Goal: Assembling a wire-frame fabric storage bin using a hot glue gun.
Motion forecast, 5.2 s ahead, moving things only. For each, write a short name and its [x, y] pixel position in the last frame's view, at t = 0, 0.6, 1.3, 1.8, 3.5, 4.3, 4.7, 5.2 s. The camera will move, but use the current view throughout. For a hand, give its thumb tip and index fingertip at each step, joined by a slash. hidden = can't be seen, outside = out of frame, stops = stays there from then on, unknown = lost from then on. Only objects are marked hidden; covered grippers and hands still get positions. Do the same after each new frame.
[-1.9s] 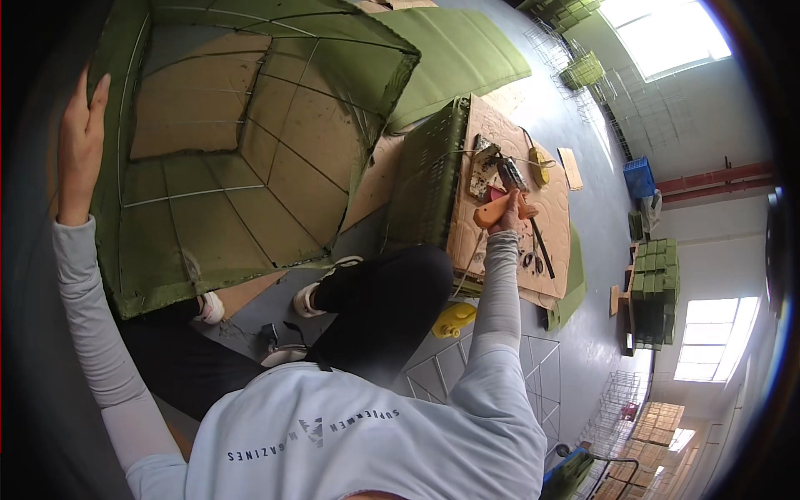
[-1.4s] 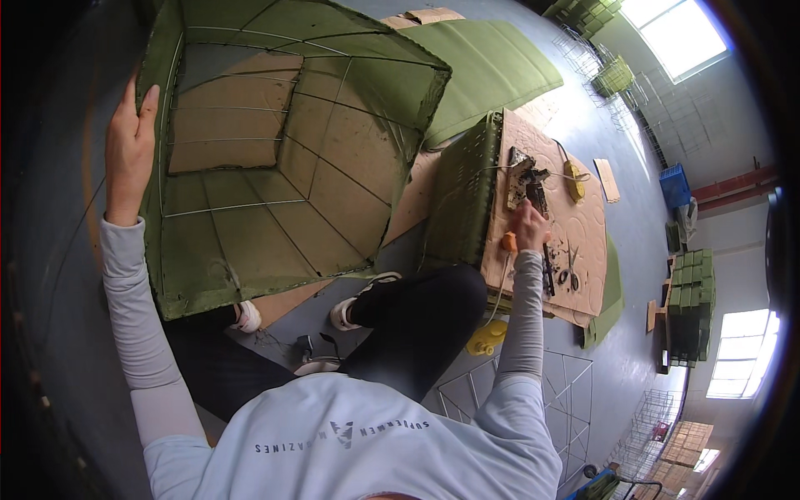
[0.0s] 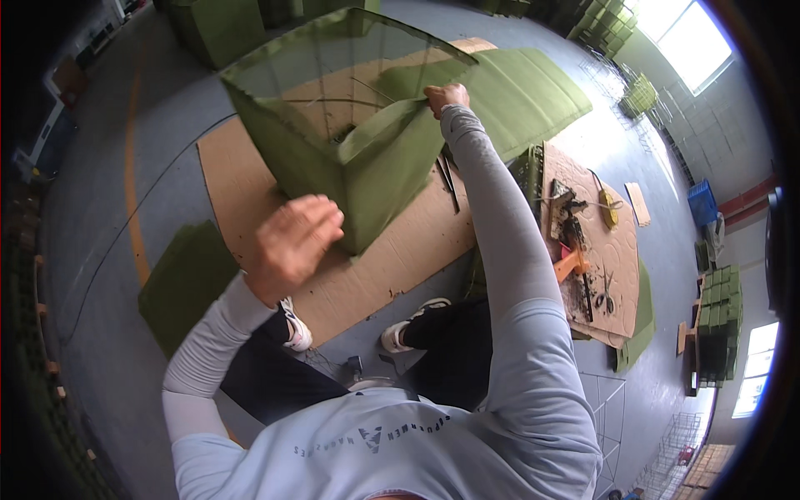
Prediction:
green fabric wire-frame bin: [350, 125] [342, 120] [342, 120] [342, 120] [350, 113] [344, 158] [334, 186] [320, 215]
yellow plastic bottle: hidden hidden [522, 353] [526, 347] [510, 374] stops
left hand: [334, 231]/[337, 215] [316, 199]/[318, 191] [331, 239]/[333, 232] [333, 245]/[335, 238] [234, 74]/[227, 69] [208, 156]/[208, 150] [192, 145]/[192, 141] [266, 229]/[271, 216]
right hand: [427, 93]/[435, 101] [511, 210]/[517, 213] [530, 362]/[507, 362] [530, 351]/[507, 344] [501, 135]/[496, 121] [460, 98]/[450, 96] [432, 134]/[426, 129] [460, 115]/[453, 109]

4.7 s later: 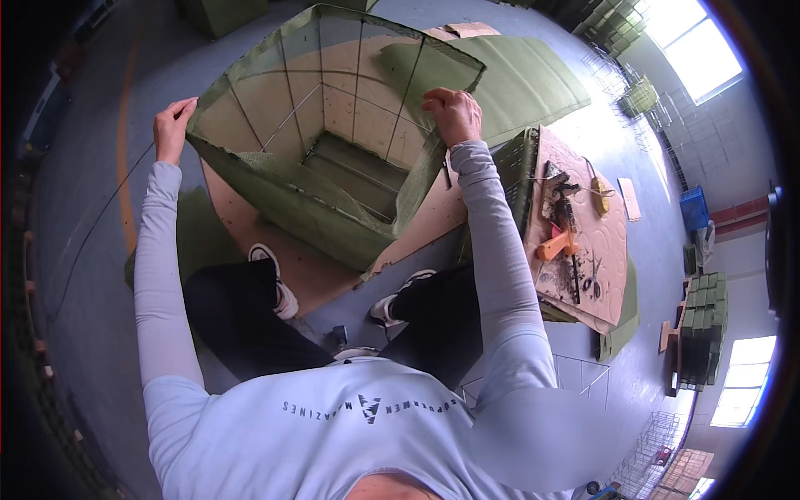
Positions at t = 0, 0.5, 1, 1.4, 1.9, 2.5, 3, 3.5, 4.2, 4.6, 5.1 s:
green fabric wire-frame bin: [335, 144] [326, 155] [326, 155] [337, 150] [328, 162] [323, 151] [309, 155] [302, 151] [314, 146] [304, 144] [308, 146]
left hand: [195, 100]/[195, 97] [267, 174]/[274, 160] [370, 251]/[386, 235] [378, 234]/[385, 219] [368, 194]/[373, 172] [376, 221]/[361, 212] [356, 234]/[351, 192] [361, 200]/[376, 171] [325, 197]/[326, 189] [307, 193]/[305, 171] [278, 129]/[286, 126]
right hand: [435, 101]/[430, 97] [466, 85]/[459, 78] [413, 248]/[408, 230] [398, 249]/[399, 231] [399, 235]/[399, 204] [384, 228]/[387, 225] [359, 228]/[361, 196] [361, 218]/[363, 211] [339, 198]/[347, 201] [324, 201]/[324, 186] [320, 192]/[322, 176]

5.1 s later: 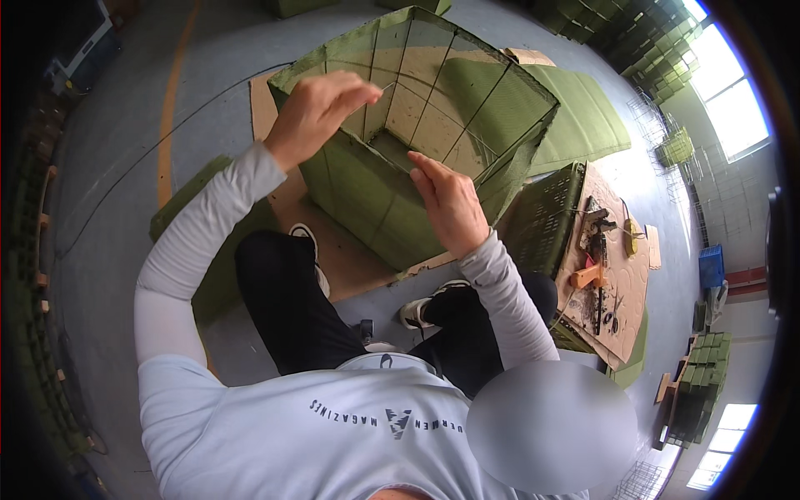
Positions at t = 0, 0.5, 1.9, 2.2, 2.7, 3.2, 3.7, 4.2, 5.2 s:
green fabric wire-frame bin: [410, 135] [418, 134] [407, 152] [403, 144] [400, 137] [397, 134] [404, 130] [396, 132] [416, 144]
left hand: [386, 112]/[384, 111] [411, 164]/[359, 162] [423, 242]/[429, 222] [354, 215]/[359, 199] [376, 206]/[379, 188] [398, 199]/[401, 186] [420, 217]/[408, 177] [410, 204]/[404, 192] [420, 228]/[396, 203]
right hand: [406, 182]/[408, 168] [389, 167]/[398, 183] [453, 157]/[450, 157] [432, 200]/[428, 178] [416, 185]/[414, 182] [429, 186]/[420, 174] [423, 208]/[421, 181] [428, 195]/[418, 183] [409, 224]/[415, 199]

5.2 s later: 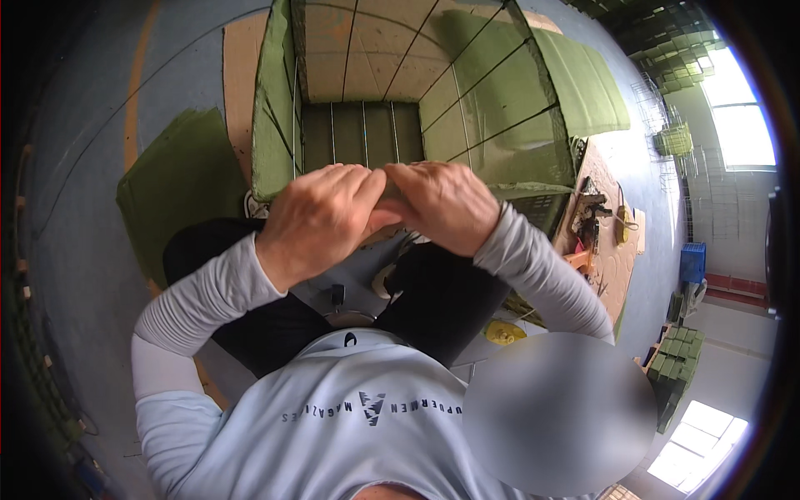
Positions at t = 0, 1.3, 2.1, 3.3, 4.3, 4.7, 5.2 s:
green fabric wire-frame bin: [398, 106] [392, 113] [412, 110] [407, 112] [415, 109] [402, 122] [396, 115]
left hand: [397, 213]/[368, 180] [373, 166]/[362, 165] [397, 168]/[395, 160] [384, 170]/[375, 180] [384, 208]/[374, 166] [394, 138]/[375, 98] [373, 248]/[351, 170]
right hand: [384, 203]/[392, 173] [393, 166]/[387, 157] [416, 172]/[413, 165] [394, 166]/[395, 170] [390, 183]/[408, 185] [381, 135]/[392, 112] [361, 237]/[380, 180]

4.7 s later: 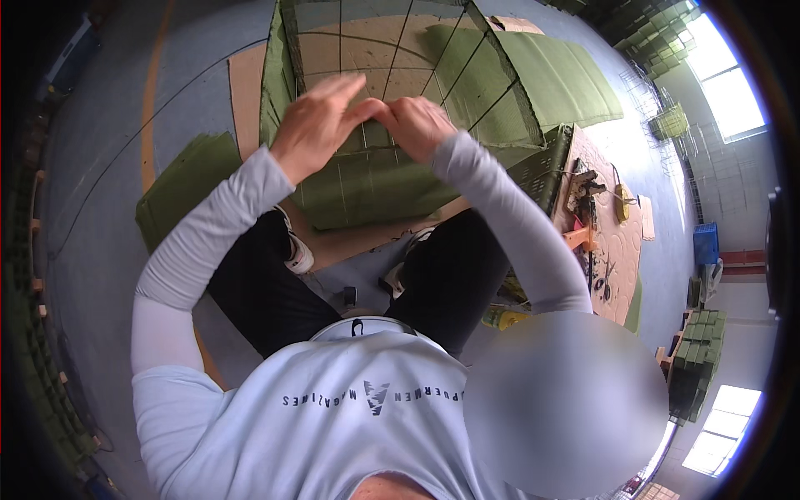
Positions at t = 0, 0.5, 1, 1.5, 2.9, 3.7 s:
left hand: [378, 117]/[362, 91] [368, 210]/[350, 156] [341, 147]/[331, 101] [372, 176]/[316, 180] [397, 182]/[395, 135] [413, 155]/[402, 150]
right hand: [372, 124]/[381, 106] [361, 211]/[378, 167] [340, 158]/[354, 126] [334, 208]/[358, 183] [423, 147]/[435, 120] [424, 156]/[422, 146]

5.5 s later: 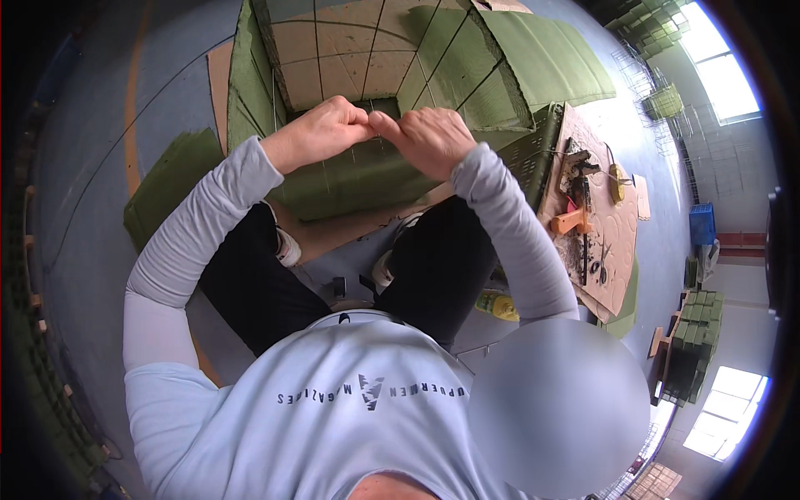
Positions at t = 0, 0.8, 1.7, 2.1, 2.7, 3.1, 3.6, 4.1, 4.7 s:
green fabric wire-frame bin: [365, 94] [359, 91] [357, 90] [356, 81] [347, 79] [353, 84] [347, 88] [347, 87] [355, 91]
left hand: [377, 134]/[372, 145] [337, 145]/[333, 144] [334, 130]/[325, 137] [327, 167]/[336, 138] [313, 162]/[318, 140] [326, 153]/[322, 152] [324, 151]/[321, 145] [313, 130]/[311, 122] [319, 138]/[312, 146]
right hand: [375, 122]/[412, 145] [356, 142]/[353, 137] [358, 140]/[363, 140] [370, 142]/[391, 143] [356, 147]/[370, 138] [338, 144]/[371, 153] [354, 144]/[351, 138] [352, 134]/[347, 125] [343, 138]/[341, 139]

